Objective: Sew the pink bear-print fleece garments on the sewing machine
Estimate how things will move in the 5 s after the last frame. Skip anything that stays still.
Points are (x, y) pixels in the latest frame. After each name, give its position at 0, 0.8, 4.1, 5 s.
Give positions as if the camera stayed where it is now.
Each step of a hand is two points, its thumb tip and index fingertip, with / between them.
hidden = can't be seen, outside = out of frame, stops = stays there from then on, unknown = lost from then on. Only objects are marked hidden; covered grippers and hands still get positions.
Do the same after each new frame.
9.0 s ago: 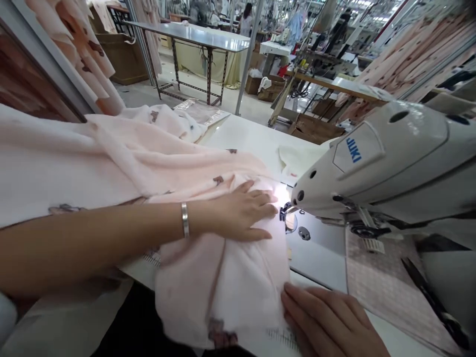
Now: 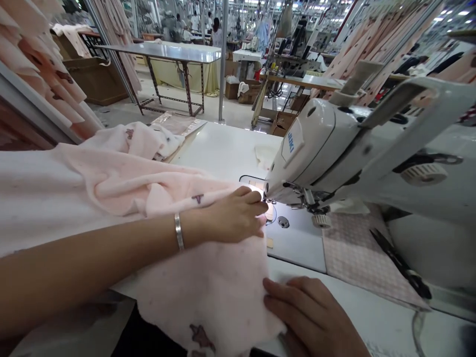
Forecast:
pink bear-print fleece garment: (160, 203) (157, 204) (119, 200) (135, 210)
left hand: (265, 233)/(257, 223) (258, 293)/(260, 277) (238, 202)/(239, 203) (257, 250)/(261, 226)
right hand: (283, 319)/(269, 303) (279, 294)/(264, 285) (267, 328)/(253, 307) (288, 218)/(291, 221)

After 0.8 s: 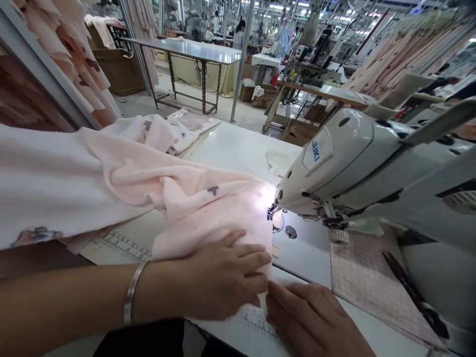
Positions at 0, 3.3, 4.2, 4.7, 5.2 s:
pink bear-print fleece garment: (167, 198) (131, 189) (146, 201) (163, 210) (167, 207)
left hand: (261, 302)/(263, 286) (246, 206)/(248, 207) (263, 258)/(269, 233) (258, 260)/(255, 263) (270, 244)/(266, 241)
right hand: (283, 307)/(267, 296) (268, 342)/(255, 317) (297, 230)/(298, 233) (282, 269)/(273, 264) (271, 266)/(266, 264)

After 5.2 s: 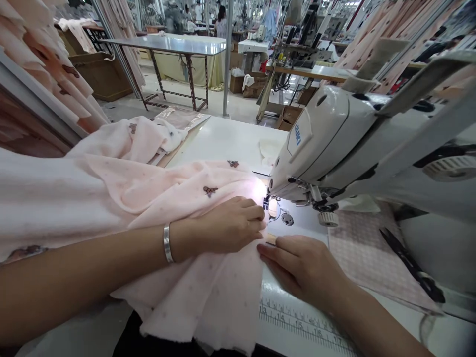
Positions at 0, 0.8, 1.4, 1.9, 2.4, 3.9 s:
pink bear-print fleece garment: (160, 208) (155, 198) (160, 192) (169, 175) (166, 187) (175, 185)
left hand: (265, 233)/(262, 230) (248, 204)/(255, 206) (253, 203)/(259, 200) (262, 177)/(261, 178) (241, 224)/(245, 227) (262, 218)/(257, 222)
right hand: (269, 254)/(264, 252) (265, 239)/(268, 233) (272, 236)/(276, 247) (284, 234)/(277, 223) (265, 229)/(261, 234) (285, 223)/(279, 217)

